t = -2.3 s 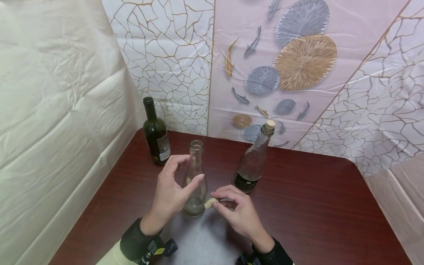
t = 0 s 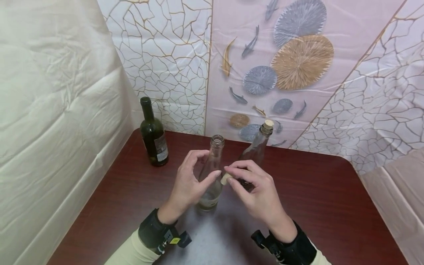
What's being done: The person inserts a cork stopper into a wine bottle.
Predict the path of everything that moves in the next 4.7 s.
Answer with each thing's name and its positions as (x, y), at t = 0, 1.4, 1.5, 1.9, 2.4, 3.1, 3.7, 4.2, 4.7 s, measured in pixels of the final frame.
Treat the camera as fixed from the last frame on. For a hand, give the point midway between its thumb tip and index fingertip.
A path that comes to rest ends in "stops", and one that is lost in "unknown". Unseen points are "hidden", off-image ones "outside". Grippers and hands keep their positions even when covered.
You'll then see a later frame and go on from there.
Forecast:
beige cork stopper: (226, 179) (225, 147) (225, 145) (221, 138) (216, 137) stops
right hand: (231, 174) (230, 142) (229, 140) (225, 133) (218, 132) (217, 135) (219, 129) (220, 128) (222, 133)

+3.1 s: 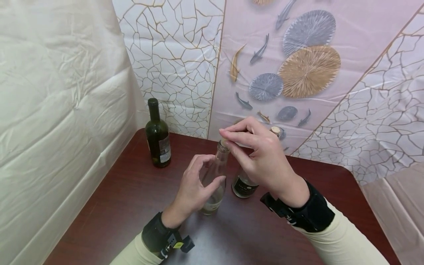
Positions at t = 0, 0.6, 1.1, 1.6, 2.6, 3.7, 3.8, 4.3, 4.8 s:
clear glass bottle with white label: (215, 183) (216, 182) (216, 182) (216, 182) (216, 183) (217, 183) (217, 182) (222, 172) (225, 169)
beige cork stopper: (225, 141) (227, 139) (227, 139) (227, 141) (227, 142) (229, 140) (231, 138) (232, 130) (237, 126)
left hand: (224, 167) (225, 167) (225, 167) (225, 167) (225, 167) (226, 167) (227, 166) (231, 160) (235, 156)
right hand: (227, 138) (229, 133) (229, 132) (232, 137) (232, 139) (230, 133) (233, 129) (254, 165) (253, 185)

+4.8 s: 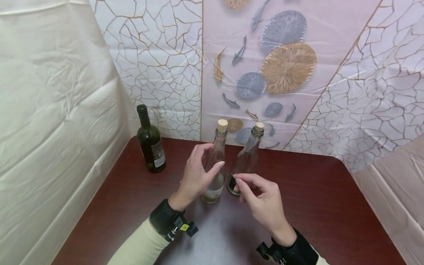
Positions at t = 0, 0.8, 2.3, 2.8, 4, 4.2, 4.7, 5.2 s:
left hand: (223, 154) (203, 171) (175, 196) stops
right hand: (240, 180) (226, 187) (187, 194) (177, 185) (183, 179) (183, 181) (183, 182) (176, 186)

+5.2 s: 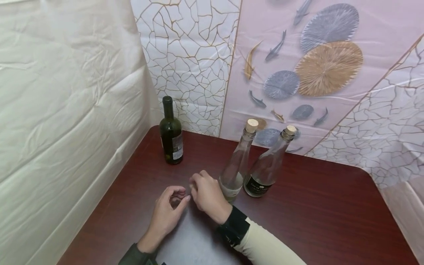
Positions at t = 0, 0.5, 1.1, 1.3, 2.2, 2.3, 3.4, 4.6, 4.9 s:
beige cork stopper: hidden (198, 190) (201, 191) (200, 192) (201, 194) (203, 194) (205, 197) (207, 201) (207, 202)
left hand: (192, 193) (195, 189) (204, 194) (204, 194) (201, 195) (202, 195) (204, 198) (172, 111) (175, 111)
right hand: (195, 183) (202, 187) (206, 189) (207, 189) (212, 192) (212, 193) (211, 196) (216, 201) (215, 202)

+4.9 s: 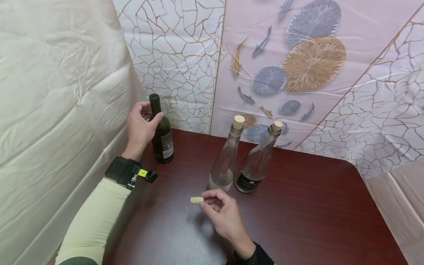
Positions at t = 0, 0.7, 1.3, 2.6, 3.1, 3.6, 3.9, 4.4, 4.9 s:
dark green wine bottle: (162, 132) (162, 135) (164, 141) (168, 153) (171, 161) (174, 167) (175, 170) (177, 175) (179, 179)
left hand: (162, 109) (163, 112) (165, 118) (169, 130) (172, 137) (175, 143) (177, 146) (179, 151) (182, 157)

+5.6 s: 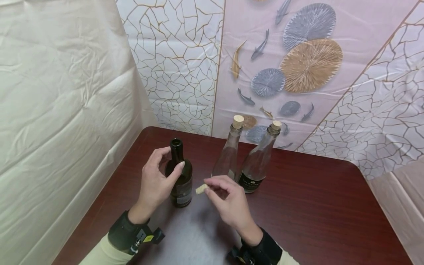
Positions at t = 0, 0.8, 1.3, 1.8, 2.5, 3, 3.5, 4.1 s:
beige cork stopper: (201, 189) (192, 166) (188, 155) (185, 145) (176, 139) (173, 138) stops
right hand: (208, 185) (198, 162) (193, 151) (189, 141) (178, 134) (175, 134) stops

